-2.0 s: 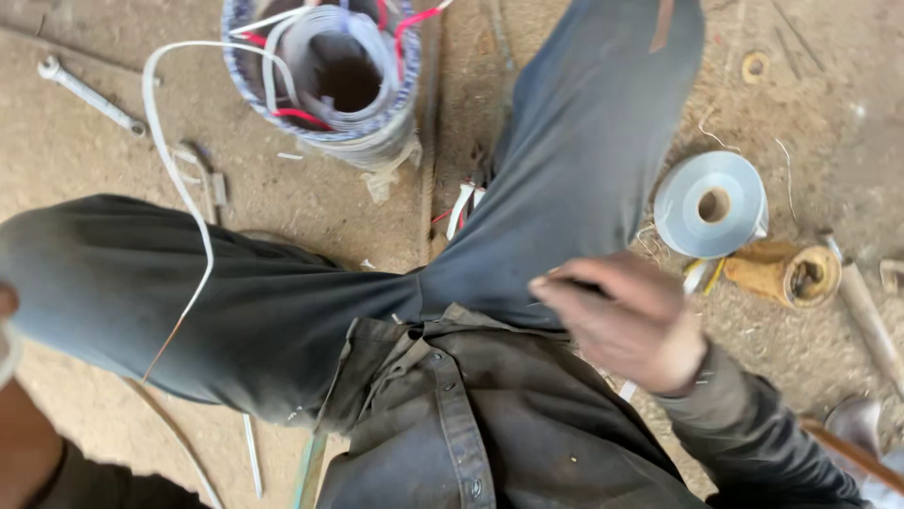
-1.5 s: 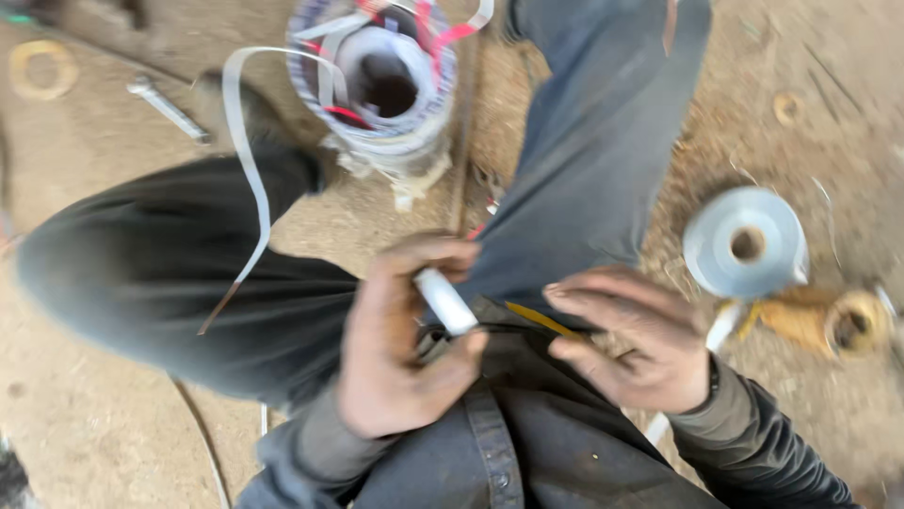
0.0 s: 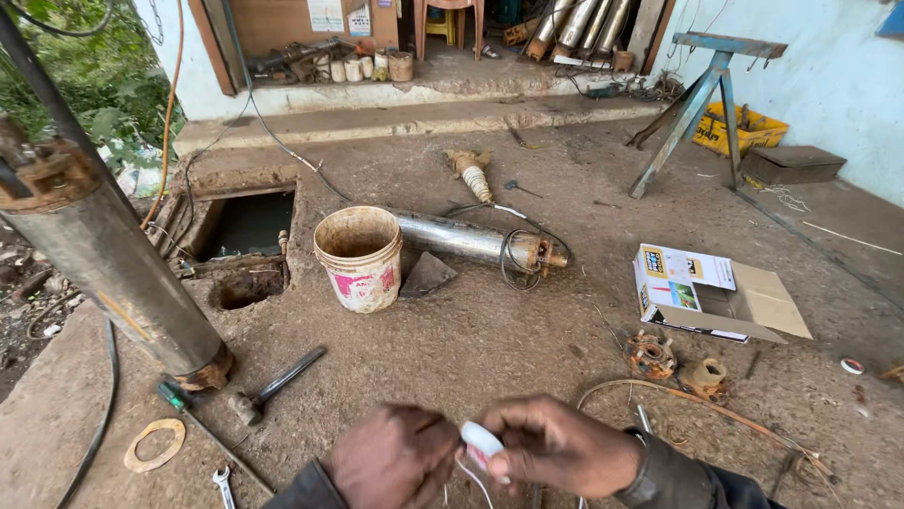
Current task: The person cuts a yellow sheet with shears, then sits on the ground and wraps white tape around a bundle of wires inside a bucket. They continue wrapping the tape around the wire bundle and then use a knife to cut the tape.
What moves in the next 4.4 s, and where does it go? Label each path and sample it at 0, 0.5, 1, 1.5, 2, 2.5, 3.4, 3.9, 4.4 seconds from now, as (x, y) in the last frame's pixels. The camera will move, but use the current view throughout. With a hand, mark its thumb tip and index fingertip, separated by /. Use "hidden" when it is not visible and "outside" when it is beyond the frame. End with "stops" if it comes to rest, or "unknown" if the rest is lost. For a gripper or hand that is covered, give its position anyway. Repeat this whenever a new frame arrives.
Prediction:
white tape roll: (482, 445) (477, 413) (462, 415) (469, 404) (471, 408) (511, 422) (517, 454) (488, 450) (496, 456)
left hand: (449, 451)/(439, 451) (449, 409)/(429, 440) (425, 396)/(426, 425) (450, 411)/(456, 401) (467, 448)/(464, 432) (416, 408)/(408, 359) (492, 454)/(502, 419) (461, 450)/(468, 426) (437, 412)/(424, 368)
right hand: (495, 465)/(481, 458) (503, 405)/(480, 403) (486, 424)/(469, 400) (480, 403)/(465, 377) (487, 433)/(463, 373) (569, 393)/(466, 392) (530, 393)/(500, 452) (490, 393)/(461, 457) (494, 434)/(474, 446)

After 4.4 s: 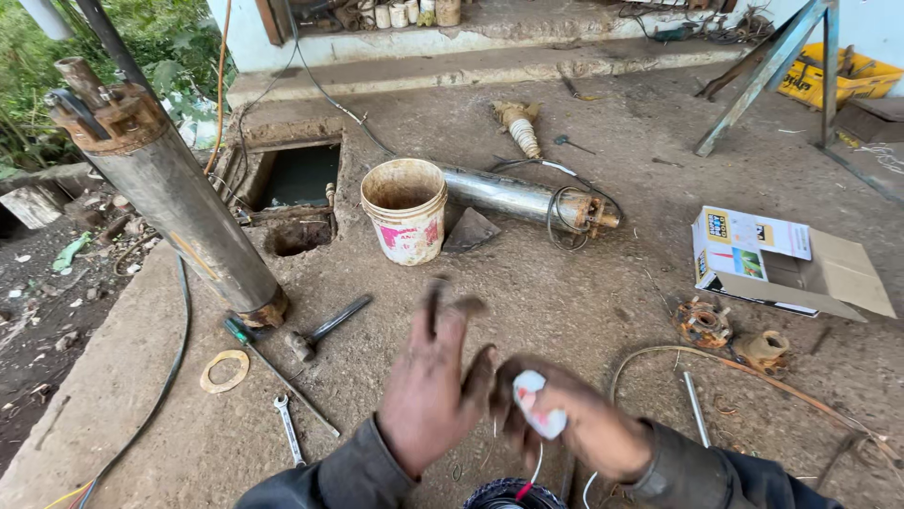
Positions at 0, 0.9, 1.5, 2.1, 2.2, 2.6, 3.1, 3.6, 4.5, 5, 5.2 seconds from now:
white tape roll: (538, 404) (572, 346) (476, 309) (543, 364) (543, 376) (505, 348) (508, 344) (495, 361) (502, 361) (505, 355) (494, 367)
left hand: (481, 358)/(471, 316) (401, 312)/(402, 320) (519, 344)/(523, 336) (530, 389)/(537, 355) (529, 391)/(536, 361) (499, 347)/(490, 312) (493, 345)/(494, 310) (488, 355)/(480, 330) (490, 373)/(494, 348) (490, 371)/(496, 354) (487, 371)/(497, 337)
right hand: (538, 383)/(516, 393) (567, 305)/(558, 318) (448, 345)/(453, 311) (555, 284)/(494, 324) (548, 294)/(489, 335) (536, 346)/(501, 328) (528, 346)/(497, 306) (498, 393)/(485, 334) (490, 393)/(491, 342) (505, 351)/(487, 340) (493, 364)/(478, 355)

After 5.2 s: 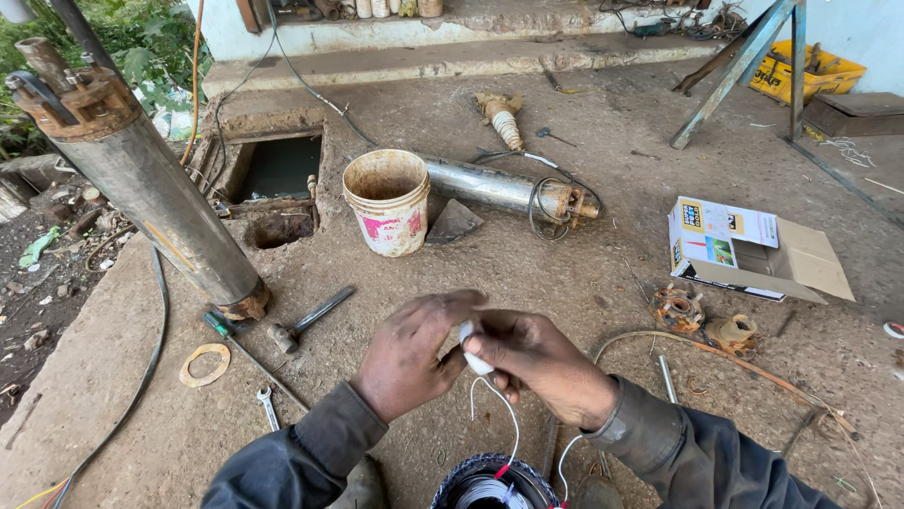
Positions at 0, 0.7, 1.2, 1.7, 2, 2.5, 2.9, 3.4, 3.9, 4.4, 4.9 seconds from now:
white tape roll: (475, 349) (491, 321) (483, 345) (489, 331) (498, 343) (534, 336) (502, 324) (493, 358) (512, 362) (510, 381) (550, 372)
left hand: (468, 353)/(477, 319) (470, 353)/(463, 279) (474, 340)/(464, 316) (457, 341)/(444, 346) (477, 353)/(476, 381) (437, 299)/(421, 276) (489, 346)/(477, 302) (469, 376)/(450, 356) (436, 309)/(423, 278) (494, 386)/(498, 348) (514, 368)/(519, 344)
right hand: (473, 346)/(460, 339) (499, 358)/(496, 281) (482, 392)/(480, 299) (498, 360)/(486, 306) (518, 346)/(496, 318) (532, 325)/(520, 314) (515, 339)/(495, 300) (482, 368)/(470, 312) (511, 333)/(492, 338) (527, 327)/(494, 379) (568, 318)/(538, 358)

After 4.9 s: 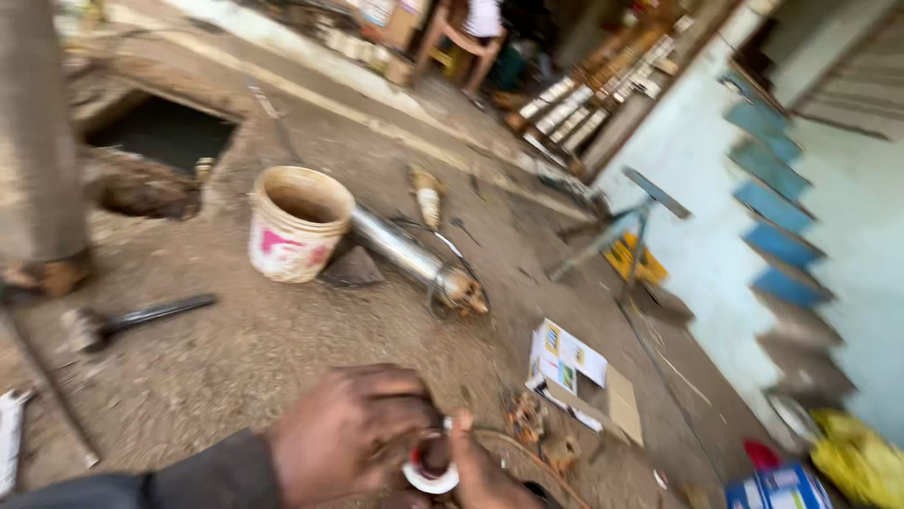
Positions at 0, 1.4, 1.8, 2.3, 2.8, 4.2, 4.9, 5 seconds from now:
white tape roll: (432, 460) (419, 393) (410, 422) (399, 403) (389, 428) (419, 437) (413, 428) (415, 417)
left hand: (408, 447)/(423, 423) (306, 336)/(319, 283) (391, 447)/(400, 411) (379, 397)/(393, 367) (369, 421)/(400, 408) (403, 505)/(421, 451) (411, 466)/(402, 468) (405, 444)/(405, 457)
right hand: (460, 406)/(413, 440) (414, 396)/(395, 397) (402, 422)/(393, 407) (428, 428)/(407, 404) (422, 439)/(430, 398) (465, 412)/(431, 392) (429, 438)/(395, 412) (428, 457)/(398, 387)

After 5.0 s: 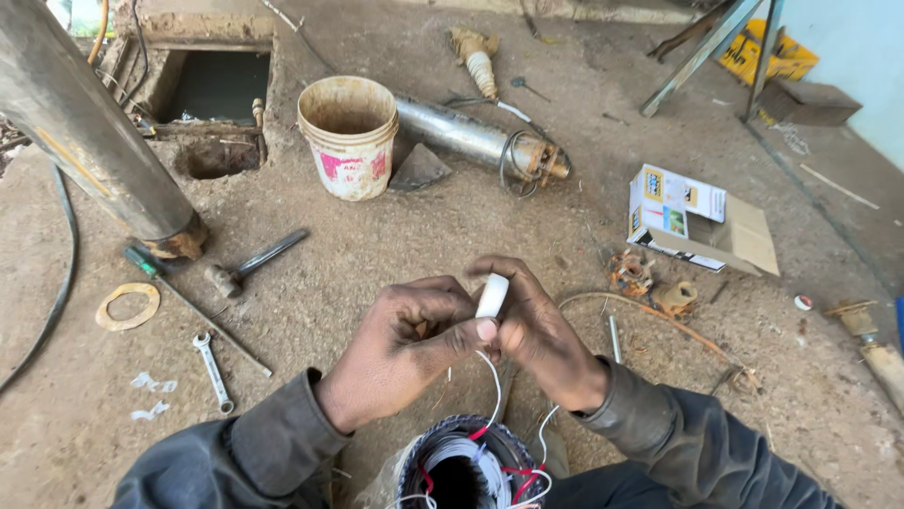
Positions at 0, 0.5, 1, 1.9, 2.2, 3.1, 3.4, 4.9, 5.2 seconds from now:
white tape roll: (492, 298) (461, 298) (473, 305) (496, 320) (499, 327) (477, 324) (475, 312) (494, 317) (502, 311)
left hand: (485, 325)/(490, 336) (451, 339)/(435, 284) (486, 284)/(482, 242) (463, 353)/(479, 311) (463, 368)/(476, 333) (435, 358)/(453, 327) (430, 348)/(434, 301) (442, 340)/(451, 311) (471, 353)/(468, 323)
right hand: (510, 333)/(471, 274) (457, 344)/(455, 303) (389, 366)/(379, 308) (498, 371)/(489, 333) (498, 383)/(492, 346) (478, 383)/(469, 347) (476, 369)/(471, 324) (492, 375)/(487, 328) (490, 370)/(492, 321)

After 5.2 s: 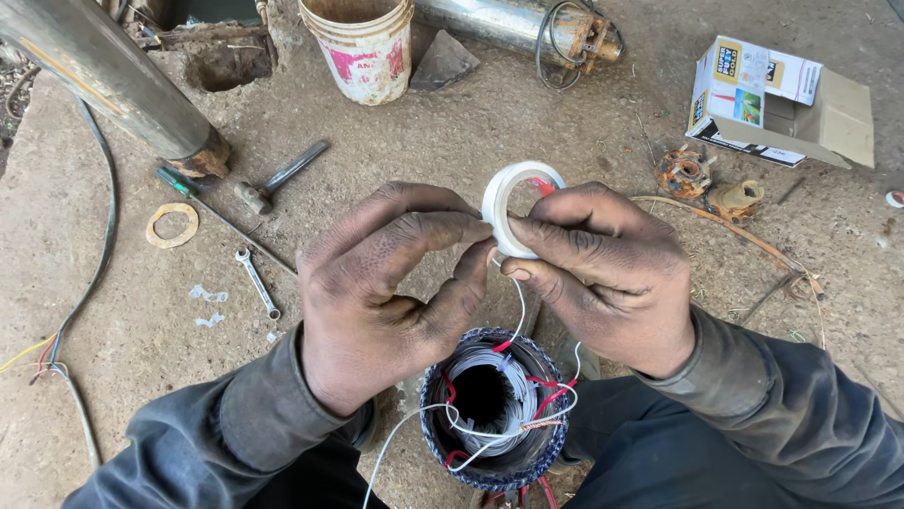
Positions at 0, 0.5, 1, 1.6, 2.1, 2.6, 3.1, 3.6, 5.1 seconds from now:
white tape roll: (523, 209) (524, 225) (521, 238) (514, 230) (518, 236) (524, 236) (530, 221) (540, 234) (541, 305)
left hand: (487, 256)/(481, 223) (477, 262)/(467, 233) (484, 266)/(456, 250) (475, 266)/(489, 208) (472, 249)/(490, 223) (482, 269)/(489, 231) (483, 257)/(486, 217) (499, 286)/(479, 247) (506, 306)/(506, 293)
right hand: (511, 275)/(512, 222) (503, 294)/(502, 245) (513, 305)/(498, 263) (512, 298)/(505, 250) (517, 300)/(509, 255) (516, 300)/(508, 255) (522, 287)/(524, 237) (522, 297)/(516, 249) (572, 266)/(524, 284)

